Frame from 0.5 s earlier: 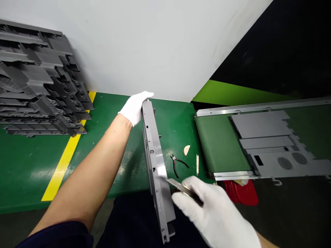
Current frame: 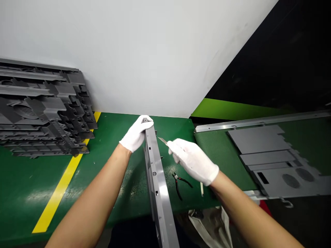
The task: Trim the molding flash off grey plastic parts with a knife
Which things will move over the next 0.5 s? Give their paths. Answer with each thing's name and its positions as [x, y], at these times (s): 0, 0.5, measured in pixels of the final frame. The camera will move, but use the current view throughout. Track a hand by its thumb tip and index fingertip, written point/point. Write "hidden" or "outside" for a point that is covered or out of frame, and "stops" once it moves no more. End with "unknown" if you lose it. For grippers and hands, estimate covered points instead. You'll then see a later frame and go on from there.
metal trimming knife: [169, 145] [155, 127]
left hand: [153, 123]/[152, 122] [147, 113]/[145, 122]
right hand: [171, 146]/[173, 157] [151, 125]/[164, 132]

